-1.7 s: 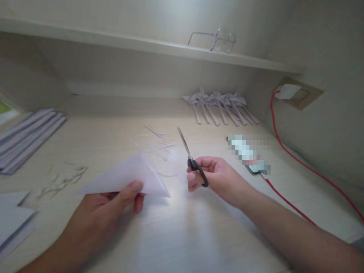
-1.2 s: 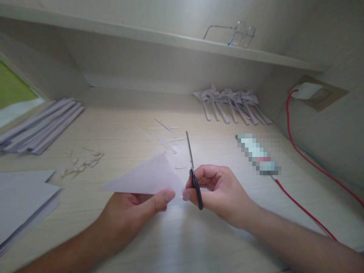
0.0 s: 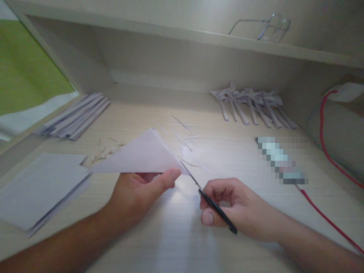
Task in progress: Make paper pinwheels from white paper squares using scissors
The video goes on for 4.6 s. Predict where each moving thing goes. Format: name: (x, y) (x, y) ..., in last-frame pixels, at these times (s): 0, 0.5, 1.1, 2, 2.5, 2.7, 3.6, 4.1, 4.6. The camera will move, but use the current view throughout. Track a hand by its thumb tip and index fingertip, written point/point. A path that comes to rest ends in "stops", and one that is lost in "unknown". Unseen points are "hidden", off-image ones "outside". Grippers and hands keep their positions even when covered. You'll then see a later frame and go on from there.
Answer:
folded white paper square: (145, 155) (144, 155) (146, 154) (153, 160) (160, 163) (159, 163) (166, 164) (170, 168) (171, 168)
left hand: (181, 170)/(171, 184) (180, 169)/(173, 184) (171, 163)/(168, 185) (177, 169)/(173, 191) (180, 174)/(175, 196) (180, 174)/(175, 196) (177, 169)/(173, 193) (182, 174)/(176, 196) (185, 174)/(176, 199)
right hand: (198, 228)/(208, 214) (198, 229)/(209, 216) (198, 221)/(213, 215) (197, 224)/(212, 215) (196, 224)/(212, 215) (197, 224)/(214, 216) (196, 224)/(212, 214) (196, 223)/(211, 215) (195, 220)/(211, 214)

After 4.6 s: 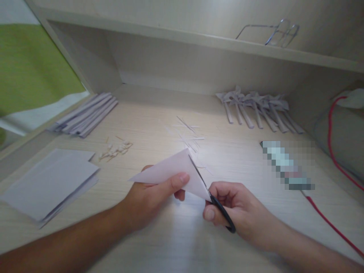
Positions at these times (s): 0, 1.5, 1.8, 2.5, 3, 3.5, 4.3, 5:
folded white paper square: (176, 168) (201, 208) (201, 205) (196, 186) (204, 197) (204, 197) (213, 183) (203, 206)
black-handled scissors: (212, 197) (225, 175) (226, 173) (234, 154) (235, 159) (231, 161) (234, 162) (234, 162)
left hand: (189, 175)/(180, 199) (193, 181)/(182, 205) (185, 168)/(179, 198) (181, 162)/(184, 181) (186, 172)/(191, 182) (188, 176)/(193, 180) (189, 175)/(197, 176) (191, 192)/(197, 186)
right hand: (199, 220)/(214, 215) (207, 201)/(215, 198) (208, 197)/(216, 193) (232, 161)/(234, 163) (240, 163)/(247, 168) (232, 162)/(239, 169) (225, 172)/(220, 182) (208, 196)/(207, 190)

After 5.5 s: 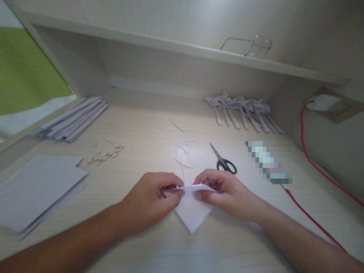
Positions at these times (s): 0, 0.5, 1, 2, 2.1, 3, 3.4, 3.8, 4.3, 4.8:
folded white paper square: (192, 205) (192, 205) (191, 204) (191, 203) (191, 202) (185, 207) (178, 216) (188, 218) (187, 217) (187, 214)
right hand: (196, 195)/(196, 192) (196, 195)/(195, 191) (197, 196)/(196, 192) (195, 194)/(199, 198) (196, 194)/(198, 197) (224, 207)/(207, 190) (203, 226)/(189, 230) (202, 237)/(198, 242) (195, 203)/(196, 206) (193, 200)/(193, 201)

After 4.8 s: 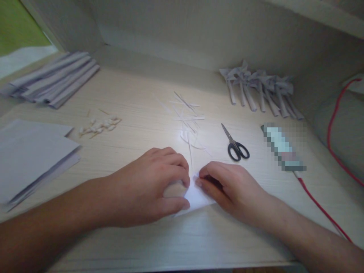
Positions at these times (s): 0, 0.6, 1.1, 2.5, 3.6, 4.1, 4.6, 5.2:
left hand: (185, 200)/(189, 191) (184, 205)/(189, 192) (179, 203)/(185, 188) (183, 200)/(176, 206) (184, 204)/(186, 200) (184, 203)/(183, 208) (186, 202)/(181, 209) (185, 198)/(180, 206)
right hand: (201, 182)/(201, 183) (200, 185)/(202, 186) (203, 188)/(206, 192) (202, 195)/(204, 197) (206, 209)/(199, 205) (201, 208)/(200, 213) (201, 201)/(201, 205) (202, 195)/(203, 202)

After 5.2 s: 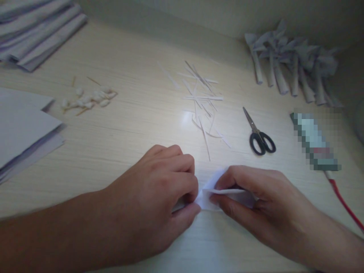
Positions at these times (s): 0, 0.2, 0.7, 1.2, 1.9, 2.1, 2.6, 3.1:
left hand: (198, 199)/(192, 207) (196, 200)/(189, 206) (196, 200)/(189, 205) (192, 184)/(190, 190) (197, 195)/(189, 202) (197, 195)/(189, 202) (196, 195)/(193, 200) (195, 195)/(194, 208)

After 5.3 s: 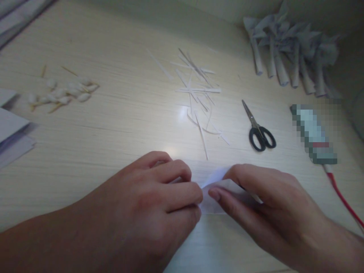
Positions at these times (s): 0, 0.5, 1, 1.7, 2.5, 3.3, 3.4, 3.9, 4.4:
folded white paper square: (210, 197) (211, 197) (214, 197) (227, 203) (222, 231) outside hidden hidden (272, 106)
right hand: (217, 193)/(238, 208) (217, 188)/(243, 204) (224, 184)/(234, 181) outside/(209, 220) outside/(240, 223) outside unknown

